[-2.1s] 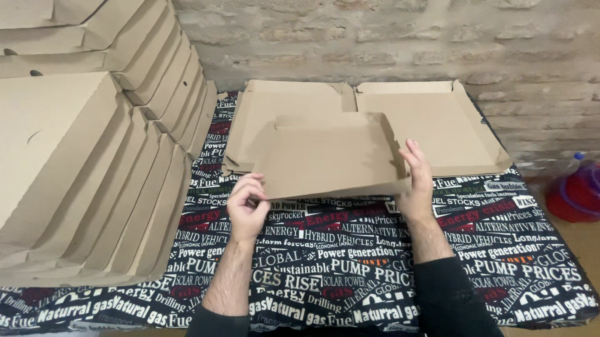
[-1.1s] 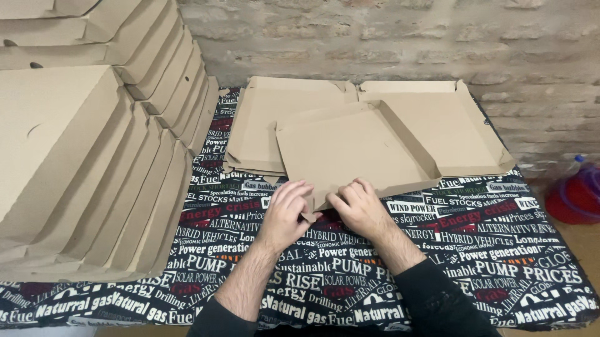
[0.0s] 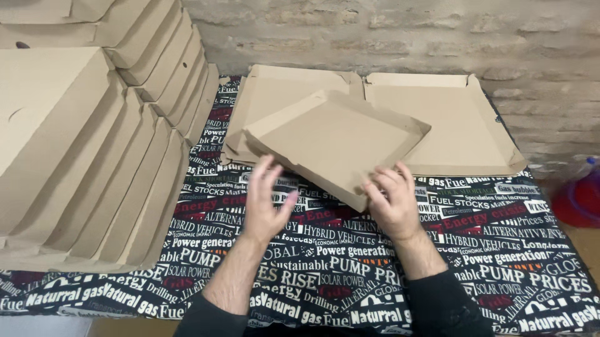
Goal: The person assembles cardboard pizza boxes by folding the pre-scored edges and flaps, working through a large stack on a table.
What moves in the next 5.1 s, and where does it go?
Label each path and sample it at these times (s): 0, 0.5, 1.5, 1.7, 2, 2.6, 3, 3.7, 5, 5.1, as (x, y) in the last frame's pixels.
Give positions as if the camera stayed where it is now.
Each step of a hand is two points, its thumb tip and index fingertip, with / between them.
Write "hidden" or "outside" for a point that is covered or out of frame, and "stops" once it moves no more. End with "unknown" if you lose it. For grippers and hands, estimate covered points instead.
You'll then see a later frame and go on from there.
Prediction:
brown cardboard pizza box lid: (339, 145) (330, 148) (331, 137) (338, 147) (329, 147) (335, 155) (325, 153) (355, 188) (442, 124) (443, 125)
left hand: (287, 186)/(268, 162) (326, 221)/(319, 218) (267, 177)/(239, 158) (318, 214)/(305, 183) (334, 224)/(327, 216) (328, 225)/(325, 212) (306, 205)/(314, 204) (277, 190)/(264, 175) (273, 180)/(268, 170) (273, 180)/(267, 170)
right hand: (368, 184)/(365, 179) (339, 200)/(332, 199) (396, 173)/(399, 163) (353, 191)/(348, 190) (332, 210)/(330, 206) (392, 181)/(379, 175) (388, 195)/(397, 171) (427, 177)/(427, 178) (471, 172)/(476, 168) (471, 169)/(502, 168)

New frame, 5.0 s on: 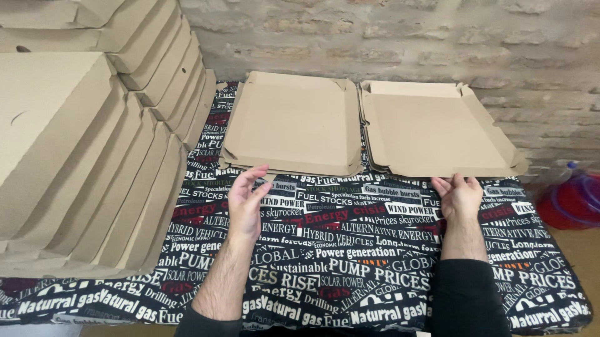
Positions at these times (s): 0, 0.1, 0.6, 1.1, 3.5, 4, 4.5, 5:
brown cardboard pizza box lid: (431, 129) (432, 130) (432, 129) (427, 128) (387, 94) stops
brown cardboard pizza box lid: (26, 130) (26, 130) (26, 130) (26, 130) outside (287, 167) (295, 182) (289, 177)
left hand: (270, 183)/(264, 173) (270, 183)/(264, 173) (271, 185)/(265, 177) (269, 183)/(265, 178) (66, 218)/(74, 202) (339, 231)/(341, 230) (253, 204)/(239, 188) (221, 188)/(202, 178)
right hand: (460, 175)/(464, 171) (459, 172)/(489, 171) (452, 176)/(486, 176) (456, 177)/(482, 173) (389, 164)/(389, 165) (387, 191)/(387, 189) (362, 198)/(363, 199) (352, 196)/(350, 203)

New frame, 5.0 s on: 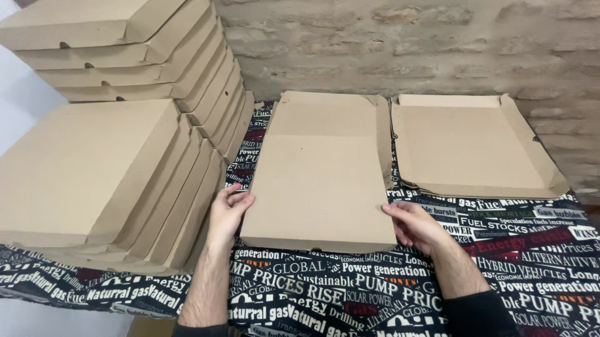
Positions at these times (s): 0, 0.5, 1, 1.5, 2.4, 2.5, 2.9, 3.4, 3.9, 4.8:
brown cardboard pizza box lid: (321, 187) (325, 180) (498, 95) (472, 156) (470, 161) stops
brown cardboard pizza box base tray: hidden (317, 257) (317, 257) (316, 195) (358, 167) (357, 168) (340, 170) (347, 171) (348, 177) (339, 176)
left hand: (257, 196)/(240, 186) (256, 193)/(241, 182) (325, 228)/(311, 200) (353, 268)/(358, 265) (328, 241)/(323, 235) (326, 241)/(321, 238) (306, 229)/(308, 227) (279, 212)/(255, 193) (330, 244)/(327, 241) (281, 226)/(277, 227)
right hand: (385, 208)/(383, 216) (393, 201)/(386, 203) (478, 183)/(514, 178) (421, 195)/(419, 176) (348, 226)/(335, 223) (350, 224)/(337, 222) (374, 205)/(370, 193) (374, 210)/(370, 208) (341, 229)/(335, 230) (407, 194)/(415, 182)

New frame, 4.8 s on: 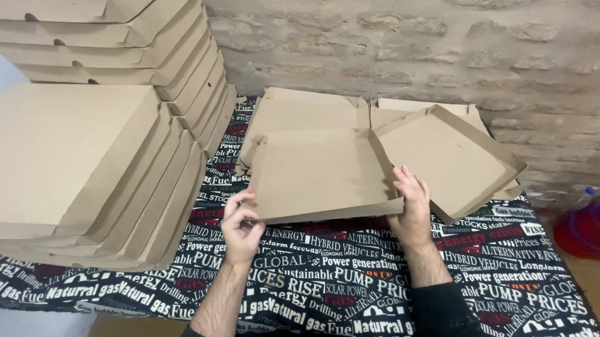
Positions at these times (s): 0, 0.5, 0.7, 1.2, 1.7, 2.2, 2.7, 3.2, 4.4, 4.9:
brown cardboard pizza box base tray: (323, 174) (337, 171) (334, 173) (319, 171) (329, 169) (348, 177) (341, 176) (326, 175) (293, 139) (312, 120)
left hand: (264, 222)/(260, 223) (321, 250)/(318, 222) (312, 243)/(310, 239) (282, 222)/(282, 218) (259, 207)/(226, 186) (314, 241)/(313, 235) (305, 243)/(306, 228) (280, 228)/(293, 223) (306, 233)/(308, 233) (306, 235)/(309, 234)
right hand: (387, 193)/(397, 181) (328, 225)/(321, 224) (328, 225)/(320, 225) (357, 205)/(362, 185) (378, 195)/(378, 187) (330, 224)/(317, 223) (336, 219)/(336, 225) (359, 202)/(349, 194) (309, 181)/(298, 168) (351, 165)/(350, 159)

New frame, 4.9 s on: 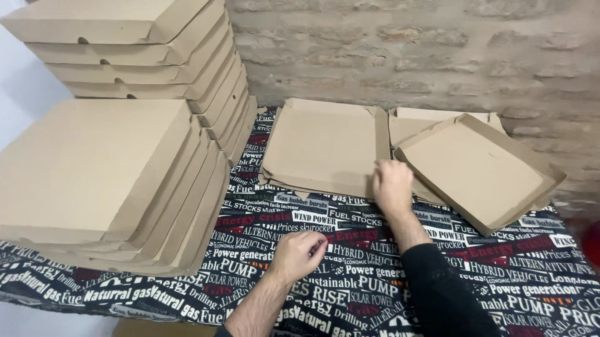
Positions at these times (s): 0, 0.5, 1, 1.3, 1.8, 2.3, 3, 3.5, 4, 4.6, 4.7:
brown cardboard pizza box lid: (477, 171) (461, 155) (371, 183) (376, 187) (366, 183) (349, 177) (350, 185) (342, 187) (357, 171) (362, 182) (360, 184)
left hand: (325, 242)/(328, 241) (321, 241)/(324, 241) (319, 238)/(319, 222) (332, 247)/(327, 233) (321, 240)/(318, 219) (283, 220)/(279, 225) (337, 257)/(335, 249) (304, 236)/(304, 238) (288, 217)/(247, 194) (333, 250)/(328, 246) (333, 253)/(325, 250)
right hand: (368, 173)/(368, 167) (438, 177)/(431, 171) (348, 237)/(355, 219) (344, 236)/(331, 231) (351, 234)/(341, 228) (408, 201)/(414, 196) (344, 238)/(343, 240) (385, 209)/(397, 189) (413, 201)/(419, 195) (348, 232)/(344, 231) (353, 230)/(349, 232)

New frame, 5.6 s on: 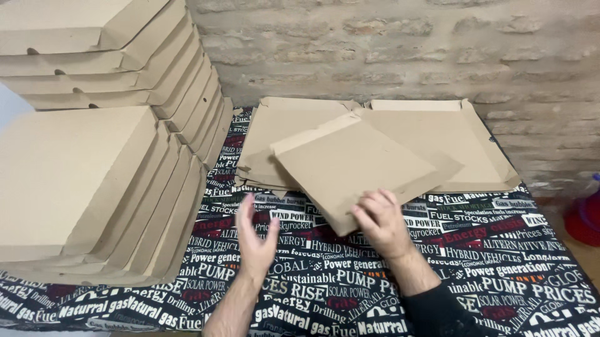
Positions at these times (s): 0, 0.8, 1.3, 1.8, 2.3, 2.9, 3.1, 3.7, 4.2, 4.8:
brown cardboard pizza box lid: (361, 168) (342, 180) (333, 199) (416, 156) (437, 146) (435, 144) (438, 148) (433, 145) stops
left hand: (268, 218)/(239, 198) (298, 240)/(304, 229) (259, 217)/(258, 221) (264, 215)/(253, 200) (271, 217)/(262, 205) (272, 216)/(268, 212) (272, 216)/(269, 213) (275, 218)/(272, 217) (277, 221)/(275, 220) (278, 223)/(277, 220)
right hand: (358, 206)/(355, 205) (340, 218)/(340, 225) (416, 176)/(422, 176) (464, 178)/(465, 177) (458, 188)/(476, 186) (456, 183)/(469, 187) (456, 188)/(480, 192) (427, 188)/(432, 194) (377, 197)/(371, 189) (377, 200)/(374, 184)

